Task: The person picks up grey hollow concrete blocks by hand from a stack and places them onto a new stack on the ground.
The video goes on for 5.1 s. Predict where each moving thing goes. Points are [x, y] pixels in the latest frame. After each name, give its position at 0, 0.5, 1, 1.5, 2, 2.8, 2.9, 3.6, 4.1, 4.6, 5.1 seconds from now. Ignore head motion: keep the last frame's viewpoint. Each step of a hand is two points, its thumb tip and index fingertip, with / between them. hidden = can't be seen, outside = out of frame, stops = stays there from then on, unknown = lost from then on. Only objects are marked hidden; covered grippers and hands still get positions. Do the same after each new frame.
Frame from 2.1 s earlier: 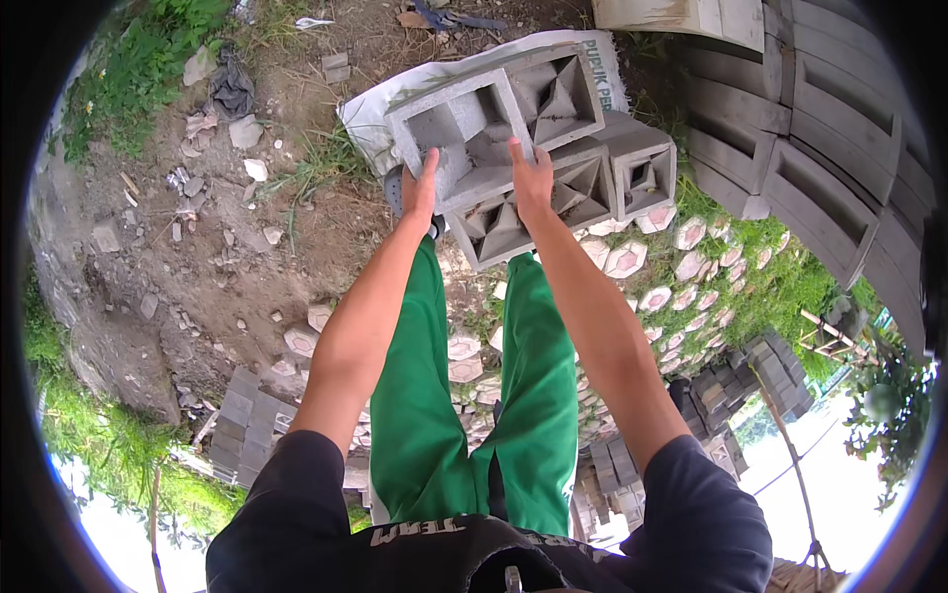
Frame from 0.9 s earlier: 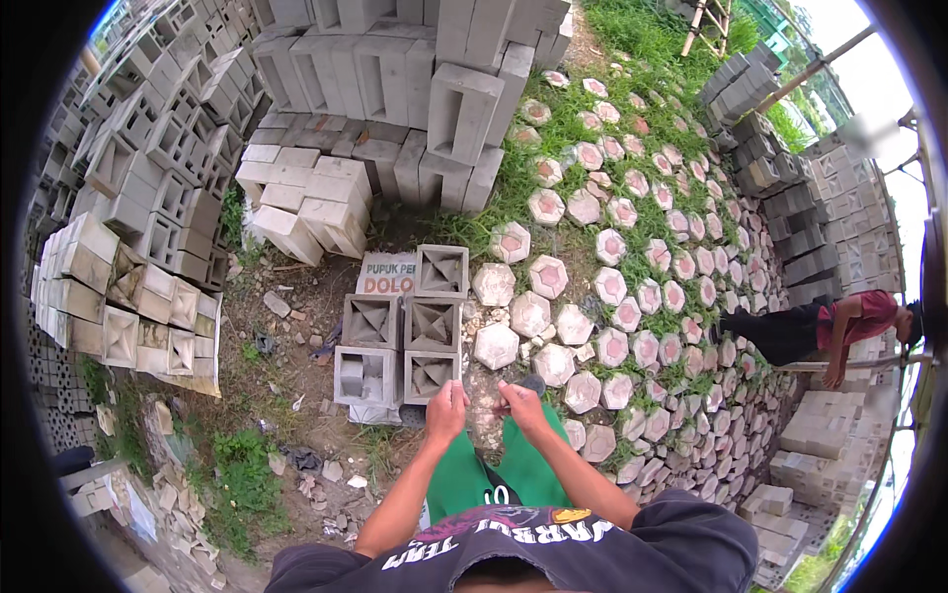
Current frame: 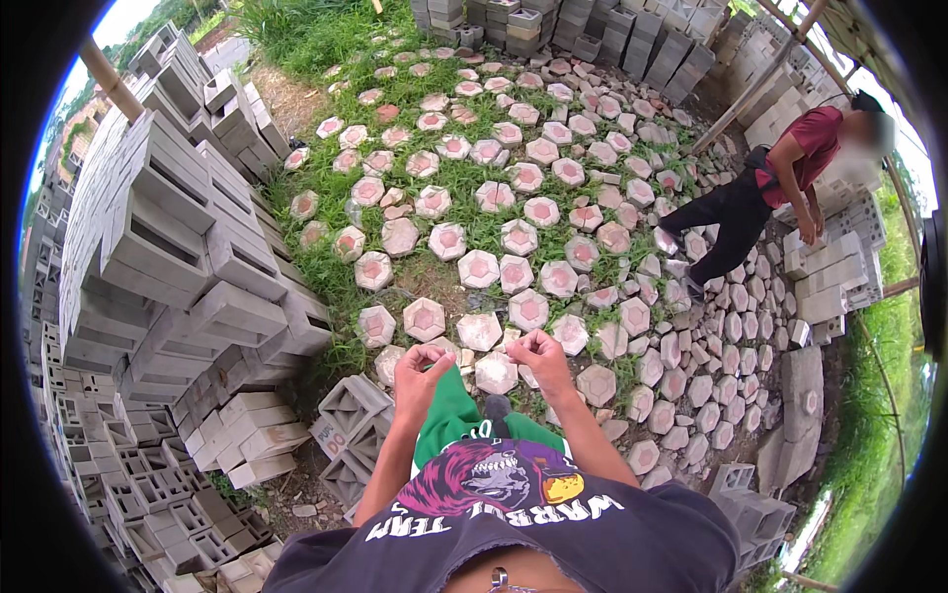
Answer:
left hand: [450, 356]/[440, 360] [409, 251]/[393, 255] [472, 189]/[461, 185] [509, 99]/[501, 98] [545, 56]/[538, 59] [564, 3]/[560, 4] outside outside outside outside/[605, 3] [636, 7]/[631, 13]
right hand: [513, 343]/[525, 348] [474, 253]/[469, 277] [519, 210]/[523, 215] [557, 108]/[564, 116] [565, 63]/[568, 69] [594, 36]/[589, 39] [602, 25]/[597, 28] [618, 7]/[620, 10] [619, 0]/[617, 1] [628, 8]/[626, 10] [658, 22]/[660, 29]

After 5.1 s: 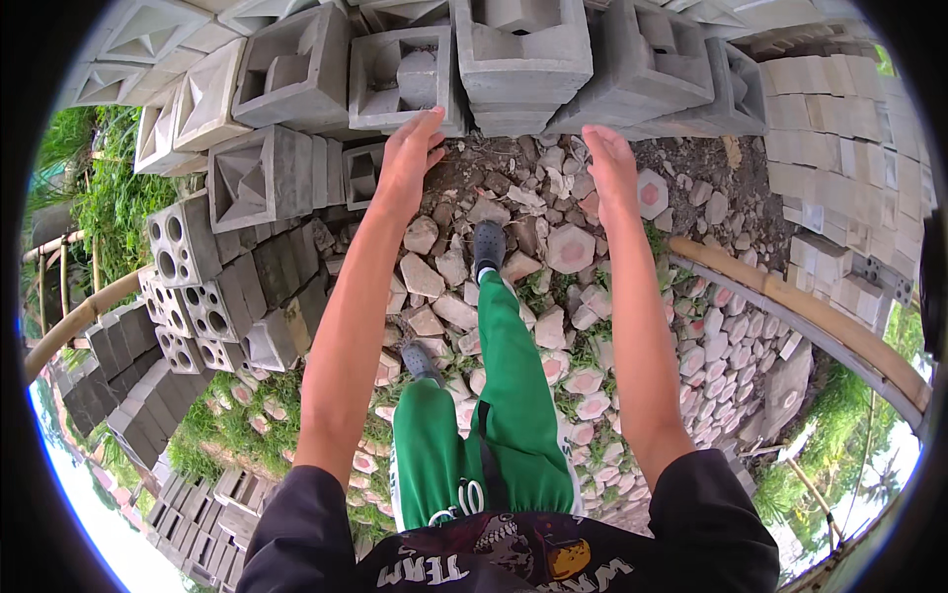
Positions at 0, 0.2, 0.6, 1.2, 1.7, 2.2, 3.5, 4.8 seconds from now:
grey square hollow concrete block: [521, 30] [521, 29] [514, 35] [505, 254] [429, 409] [336, 537] [341, 581] outside
left hand: [438, 112]/[432, 116] [474, 29]/[466, 47] [483, 24]/[487, 40] [447, 267]/[459, 270] [392, 426]/[410, 398] [345, 550]/[352, 529] [372, 585]/[359, 574] outside/[425, 591]
right hand: [587, 128]/[593, 131] [570, 27]/[593, 43] [543, 22]/[559, 29] [543, 241]/[546, 224] [437, 391]/[439, 351] [286, 521]/[299, 505] [309, 580]/[322, 569] outside

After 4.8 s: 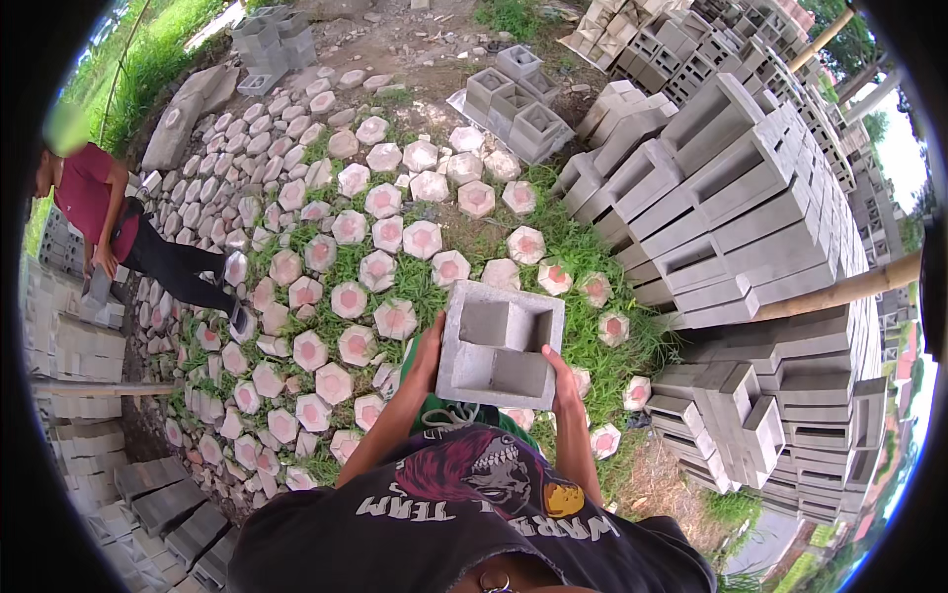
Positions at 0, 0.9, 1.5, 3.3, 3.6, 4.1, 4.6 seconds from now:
grey square hollow concrete block: [501, 345] [531, 127] [514, 63] [533, 75] [518, 86] stops
left hand: [438, 314]/[464, 323] [482, 110]/[496, 128] [470, 54]/[491, 68] [517, 70]/[512, 83] [507, 86]/[497, 93] stops
right hand: [548, 345]/[533, 351] [564, 124]/[552, 141] [536, 69]/[532, 85] [539, 85]/[545, 102] [525, 97]/[531, 112] [522, 105]/[529, 118] [522, 107]/[528, 117]

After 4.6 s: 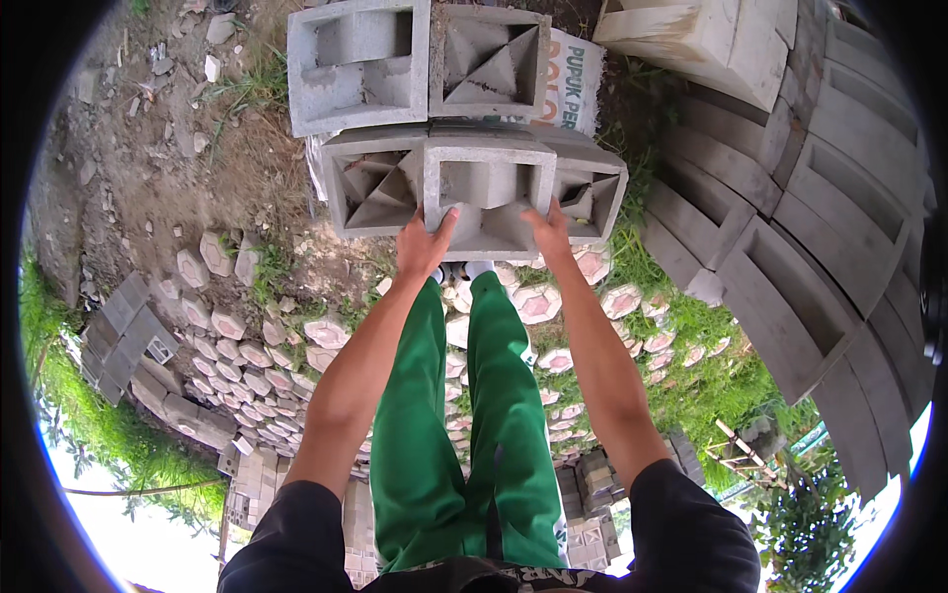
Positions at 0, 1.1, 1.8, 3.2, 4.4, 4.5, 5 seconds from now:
left hand: [455, 213]/[436, 207] [453, 208]/[434, 206] [443, 324]/[427, 314] [653, 537]/[645, 535] [704, 513]/[709, 507] [702, 513]/[708, 508] [687, 512]/[693, 510]
right hand: [522, 212]/[536, 190] [524, 195]/[537, 183] [520, 355]/[524, 358] [617, 542]/[600, 541] [671, 522]/[668, 521] [669, 523]/[667, 521] [653, 526]/[651, 522]

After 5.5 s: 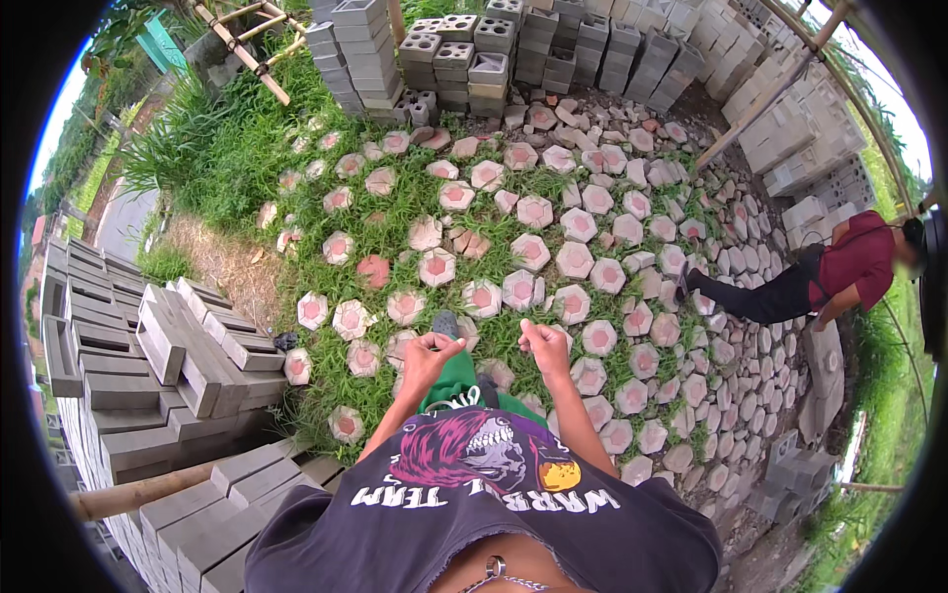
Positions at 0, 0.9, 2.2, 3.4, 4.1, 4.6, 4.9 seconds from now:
left hand: [460, 343]/[448, 355] [491, 159]/[494, 179] [581, 42]/[570, 44] [608, 47]/[606, 50] [654, 30]/[642, 35] [659, 37]/[648, 45] [657, 35]/[644, 45]
right hand: [525, 322]/[525, 342] [571, 193]/[570, 203] [631, 71]/[628, 75] [660, 72]/[658, 76] [679, 46]/[683, 52] [669, 47]/[672, 55] [669, 48]/[672, 55]

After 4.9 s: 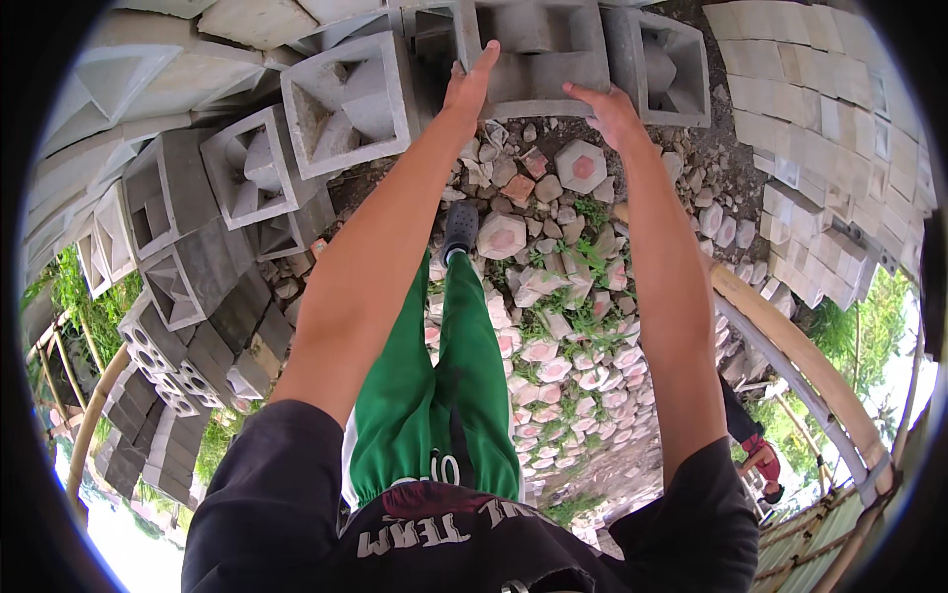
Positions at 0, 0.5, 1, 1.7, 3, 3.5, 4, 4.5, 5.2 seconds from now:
darker grey square hollow concrete block: [538, 53] [503, 258] [435, 421] [346, 530] [275, 547] [279, 544] [279, 547] [295, 552] [322, 564]
left hand: [503, 48]/[459, 67] [450, 274]/[441, 261] [415, 455]/[408, 420] [366, 549]/[362, 525] [299, 559]/[292, 552] [302, 551]/[293, 544] [300, 552]/[293, 545] [316, 556]/[308, 551] [337, 567]/[334, 562]
right hand: [567, 88]/[579, 82] [547, 287]/[554, 262] [487, 385]/[480, 357] [300, 517]/[316, 496] [244, 538]/[254, 530] [254, 542]/[264, 535] [260, 548]/[268, 540] [281, 553]/[287, 546] [313, 566]/[318, 559]

